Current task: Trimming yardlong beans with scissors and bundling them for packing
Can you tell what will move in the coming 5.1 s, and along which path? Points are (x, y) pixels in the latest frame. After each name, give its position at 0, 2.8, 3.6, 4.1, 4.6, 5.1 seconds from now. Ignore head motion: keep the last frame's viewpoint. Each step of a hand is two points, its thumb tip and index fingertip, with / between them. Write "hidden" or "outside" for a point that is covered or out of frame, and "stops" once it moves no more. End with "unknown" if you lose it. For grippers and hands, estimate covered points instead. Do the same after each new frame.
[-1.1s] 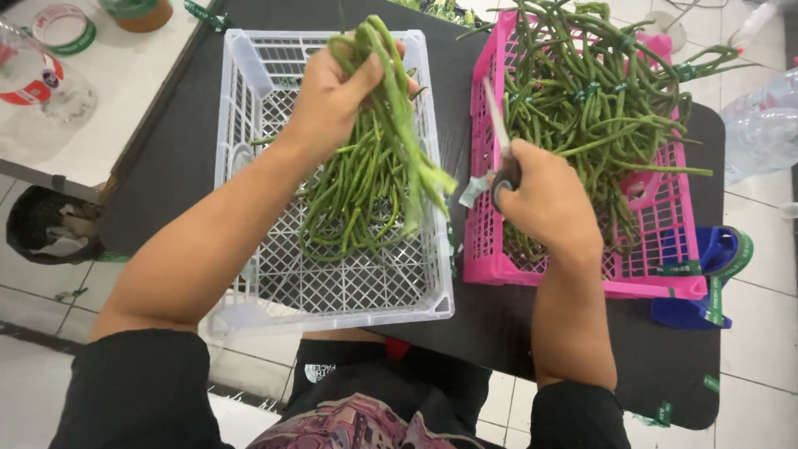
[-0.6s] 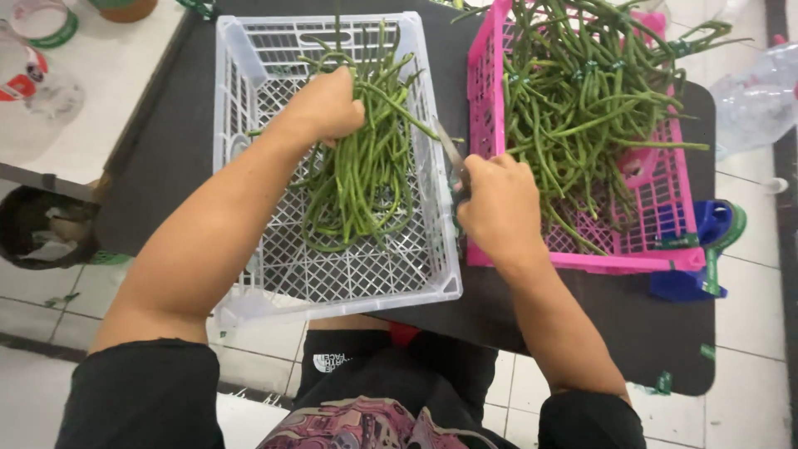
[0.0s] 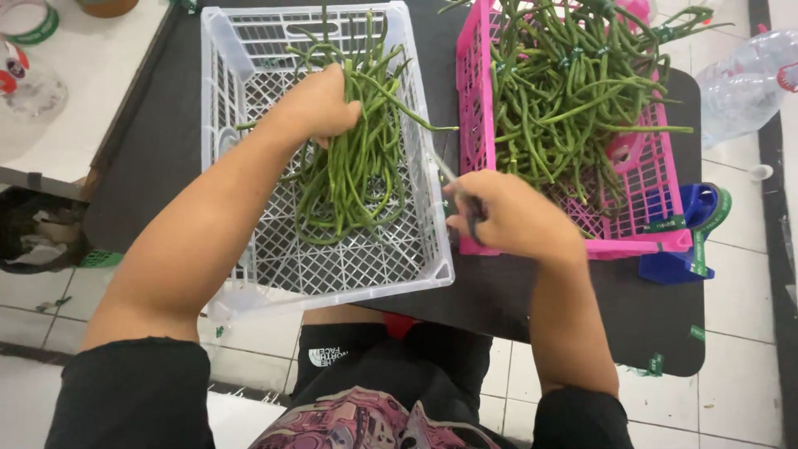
scissors with black and blue handles: (459, 190) (716, 115) (529, 140) (509, 117) (503, 133) (508, 130)
bunch of yardlong beans: (357, 118) (357, 151) stops
thick bunch of yardlong beans: hidden (500, 34) (385, 91) (422, 87) (421, 94) (415, 96)
green tape band: hidden (522, 31) (403, 90) (445, 85) (441, 95) (438, 101)
left hand: (356, 108)/(338, 73) (513, 57)/(479, 47) (400, 110)/(408, 81) (440, 102)/(447, 76) (424, 109)/(444, 87) (419, 109)/(442, 96)
right hand: (457, 221)/(473, 220) (644, 135)/(675, 105) (522, 165)/(504, 133) (533, 146)/(530, 118) (521, 163)/(512, 135) (529, 157)/(527, 133)

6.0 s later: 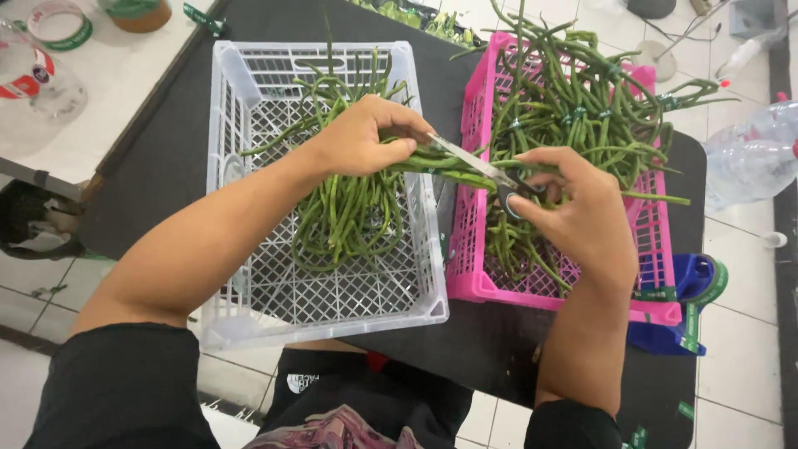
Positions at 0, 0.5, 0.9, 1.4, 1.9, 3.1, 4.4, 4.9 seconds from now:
scissors with black and blue handles: (496, 176) (496, 174) (498, 166) (585, 121) (570, 147) (503, 209) (447, 174) (459, 138)
white plastic crate: (322, 195) (322, 195) (322, 195) (322, 195) (322, 195) (322, 195) (299, 183) (306, 182)
thick bunch of yardlong beans: (409, 155) (410, 151) (395, 147) (396, 132) (425, 156) (414, 168) (324, 103) (328, 99)
green tape band: hidden hidden hidden (425, 122) hidden (447, 179) hidden hidden
left hand: (413, 146)/(438, 142) (432, 157)/(440, 145) (418, 169)/(416, 138) (412, 145)/(415, 119) (436, 165)/(442, 146) (431, 185)/(443, 181) (351, 105)/(342, 66) (351, 104)/(341, 66)
right hand: (509, 202)/(522, 162) (511, 198)/(523, 160) (515, 196)/(534, 154) (558, 155)/(564, 131) (524, 182)/(552, 174) (456, 192)/(485, 207) (410, 196)/(406, 187) (437, 177)/(439, 150)

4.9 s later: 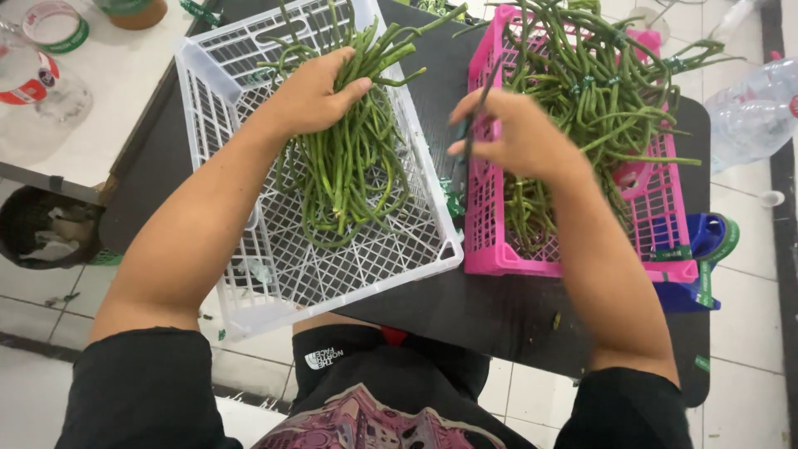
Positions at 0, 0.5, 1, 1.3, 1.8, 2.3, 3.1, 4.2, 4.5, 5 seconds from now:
scissors with black and blue handles: (479, 110) (717, 143) (712, 138) (655, 145) (660, 146) (733, 118) (629, 132) (507, 145) stops
thick bunch of yardlong beans: (354, 77) (344, 85) (348, 112) (346, 125) stops
thin bunch of yardlong beans: hidden (526, 101) (526, 101) (526, 101) (547, 87) (585, 57) (507, 35) (426, 53) (431, 64) (428, 64)
green tape band: hidden (525, 99) (525, 99) (525, 99) hidden hidden (509, 68) (465, 85) (474, 103) (469, 99)
left hand: (368, 84)/(353, 47) (358, 85)/(343, 40) (416, 105)/(367, 109) (521, 103)/(523, 97) (518, 118)/(527, 108) (571, 77)/(572, 69) (515, 56)/(521, 52) (446, 66)/(462, 57) (452, 82)/(467, 84) (451, 79)/(461, 84)
right hand: (458, 150)/(458, 123) (644, 175)/(655, 149) (660, 165)/(663, 145) (637, 159)/(635, 146) (647, 160)/(656, 154) (705, 125)/(734, 115) (630, 172)/(630, 147) (524, 184)/(518, 145) (522, 183)/(516, 144) (519, 188)/(516, 153)

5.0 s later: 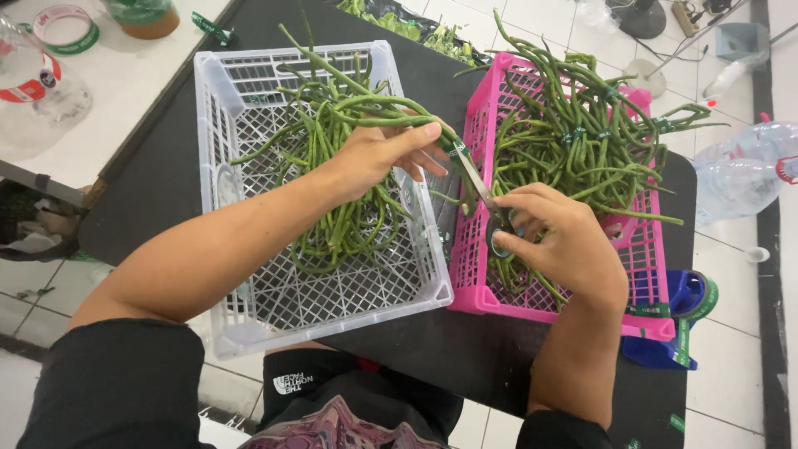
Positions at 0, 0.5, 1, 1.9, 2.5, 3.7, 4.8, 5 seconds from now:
scissors with black and blue handles: (487, 201) (505, 187) (500, 212) (493, 183) (459, 153) (462, 144) (436, 164) (442, 164)
white plastic crate: (319, 200) (319, 200) (319, 200) (319, 200) (319, 200) (319, 200) (298, 187) (298, 185)
thin bunch of yardlong beans: (414, 115) (424, 133) (438, 154) (386, 109) (343, 130) (327, 114) stops
green tape band: (454, 148) (468, 167) (482, 186) (499, 167) (445, 185) (436, 178) (413, 183) (414, 185)
left hand: (436, 131)/(447, 133) (446, 144)/(448, 152) (446, 178)/(450, 178) (383, 70)/(398, 94) (382, 116)/(332, 70) (433, 174)/(432, 162) (400, 181)/(402, 170) (400, 182)/(403, 170)
right hand: (498, 239)/(497, 205) (508, 220)/(512, 188) (491, 250)/(504, 219) (490, 221)/(496, 200) (459, 157)/(465, 164) (454, 178)/(456, 156) (408, 192)/(430, 169) (414, 193)/(434, 176)

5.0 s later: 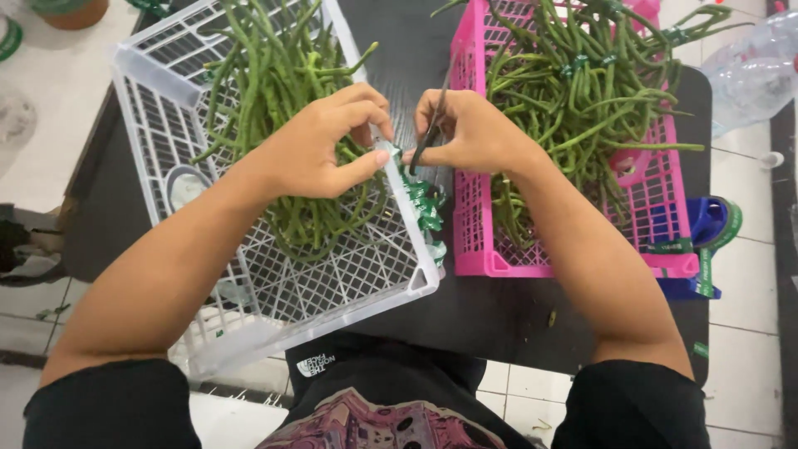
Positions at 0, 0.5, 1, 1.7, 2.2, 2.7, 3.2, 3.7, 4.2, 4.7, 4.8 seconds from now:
scissors with black and blue handles: (430, 127) (449, 116) (627, 28) (632, 17) (556, 42) (430, 142) (447, 107) (470, 98) (485, 74) (441, 90) (427, 102)
white plastic crate: (274, 175) (278, 175) (293, 177) (294, 187) stops
looped bunch of yardlong beans: (611, 7) (611, 7) (624, 12) outside outside (338, 30) (337, 15) (334, 27) (353, 38) (344, 33) (339, 35)
green tape band: hidden hidden hidden hidden outside (376, 47) (360, 36) (348, 33) (365, 40) (354, 32) (348, 32)
left hand: (384, 157)/(386, 143) (396, 158)/(398, 144) (425, 150)/(372, 171) (418, 135)/(384, 165) (390, 91)/(406, 46) (390, 74)/(388, 48) (375, 54)/(366, 0) (368, 52)/(378, 36) (381, 80)/(389, 25) (364, 65)/(381, 23) (360, 65)/(381, 24)
right hand: (404, 165)/(423, 142) (422, 142)/(440, 125) (598, 50)/(603, 48) (597, 40)/(607, 45) (489, 48)/(492, 39) (402, 163)/(385, 140) (446, 121)/(383, 110) (407, 149)/(412, 103) (439, 125)/(451, 75) (441, 126)/(450, 100) (437, 138)/(442, 112)

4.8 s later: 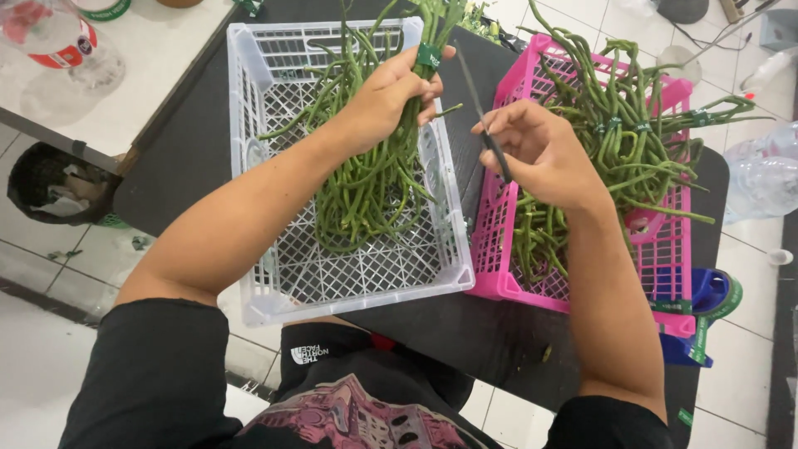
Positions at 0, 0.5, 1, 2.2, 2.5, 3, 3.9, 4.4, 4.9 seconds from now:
scissors with black and blue handles: (483, 125) (465, 132) (474, 132) (470, 146) (469, 142) (468, 131) (521, 120) (508, 114) (486, 133)
looped bunch of yardlong beans: (429, 56) (426, 64) (430, 57) (449, 73) (446, 74) (453, 61) (459, 89) (473, 109) (448, 163)
green tape band: (428, 56) (428, 64) (431, 57) (452, 88) (448, 90) (453, 69) (446, 91) (457, 117) (405, 23)
left hand: (432, 84)/(456, 55) (439, 92)/(448, 54) (441, 86)/(451, 46) (461, 122)/(479, 95) (462, 122)/(475, 99) (448, 97)/(469, 64) (444, 110)/(469, 86) (448, 131)/(485, 107) (406, 55)/outside
right hand: (484, 156)/(494, 135) (478, 168)/(482, 148) (487, 167)/(488, 149) (463, 174)/(467, 149) (476, 168)/(470, 148) (457, 168)/(452, 148) (484, 129)/(498, 131) (482, 127)/(469, 83) (458, 166)/(425, 151)

